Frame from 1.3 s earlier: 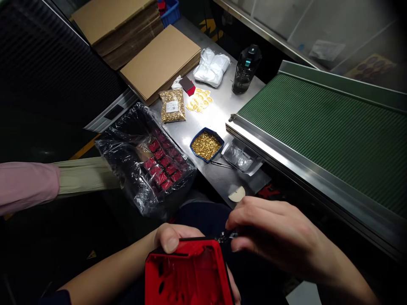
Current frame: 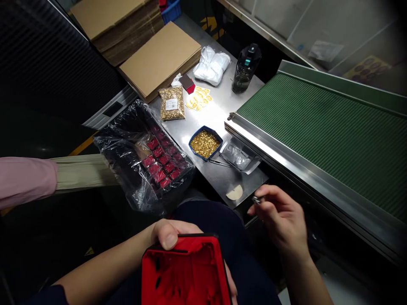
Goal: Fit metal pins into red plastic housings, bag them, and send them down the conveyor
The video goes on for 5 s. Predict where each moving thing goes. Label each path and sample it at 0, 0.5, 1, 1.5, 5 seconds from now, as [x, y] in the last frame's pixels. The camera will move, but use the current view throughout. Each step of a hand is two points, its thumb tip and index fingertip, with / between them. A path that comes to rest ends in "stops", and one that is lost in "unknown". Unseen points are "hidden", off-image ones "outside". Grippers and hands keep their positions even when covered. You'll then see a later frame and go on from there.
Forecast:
red plastic housing: [192, 231] [195, 214] [199, 186] [193, 183] [222, 189]
bunch of steel pins: [257, 200] [226, 177] hidden hidden [229, 176]
right hand: [258, 200]/[255, 194] [224, 177]/[226, 175] [224, 172]/[222, 169] [217, 167]/[220, 166] unknown

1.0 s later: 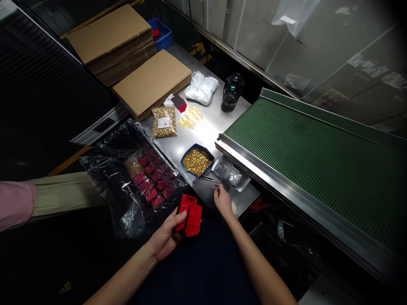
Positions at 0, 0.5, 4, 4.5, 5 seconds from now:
red plastic housing: [189, 215] [183, 211] [215, 209] [209, 196] [209, 195]
left hand: [187, 211]/[193, 208] [188, 210]/[188, 197] [208, 206]/[211, 208] [203, 190]/[210, 196] [203, 191]/[208, 198]
right hand: [217, 190]/[215, 186] [209, 184]/[213, 183] unknown

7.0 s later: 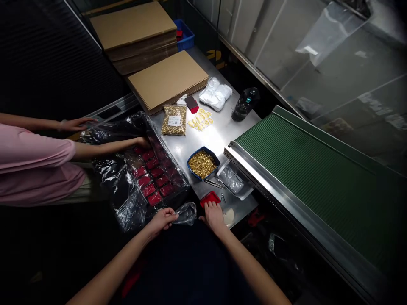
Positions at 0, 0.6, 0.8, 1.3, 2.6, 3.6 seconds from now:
red plastic housing: [210, 200] [207, 209] [203, 219] [214, 205] [227, 209] [219, 259]
small clear plastic bag: [185, 214] [196, 209] [200, 211] [217, 204] [227, 206] [219, 247]
left hand: [181, 215]/[174, 216] [194, 206]/[192, 209] [200, 204]/[198, 209] [217, 212]/[216, 214] [226, 220]/[228, 217] [219, 250]/[232, 229]
right hand: [200, 213]/[204, 208] [214, 221]/[210, 220] [208, 229]/[206, 229] [214, 216]/[213, 216] [229, 215]/[227, 213] [235, 242]/[231, 235]

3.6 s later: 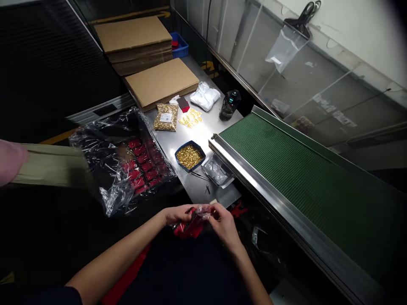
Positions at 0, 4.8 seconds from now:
left hand: [191, 218]/[208, 207] [142, 179]/[144, 180]
right hand: [208, 216]/[206, 210] [177, 151]/[180, 154]

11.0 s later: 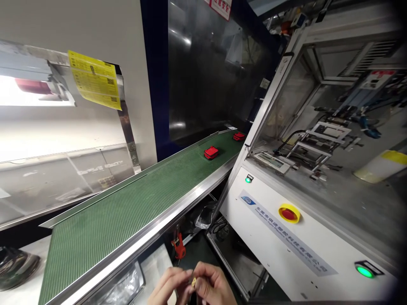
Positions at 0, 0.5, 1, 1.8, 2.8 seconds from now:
handful of brass inserts: [194, 282] [193, 291] [193, 293] stops
right hand: [195, 282]/[194, 289] [195, 294]/[197, 297] [195, 295]/[195, 299] [193, 300]/[196, 301] [195, 299]/[194, 302]

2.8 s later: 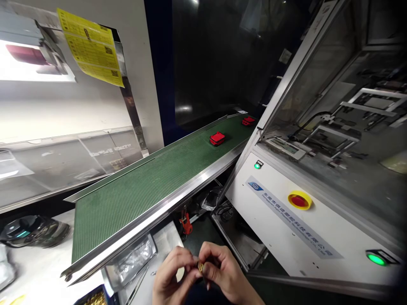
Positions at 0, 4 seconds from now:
right hand: [202, 270]/[202, 271] [358, 125]/[356, 125]

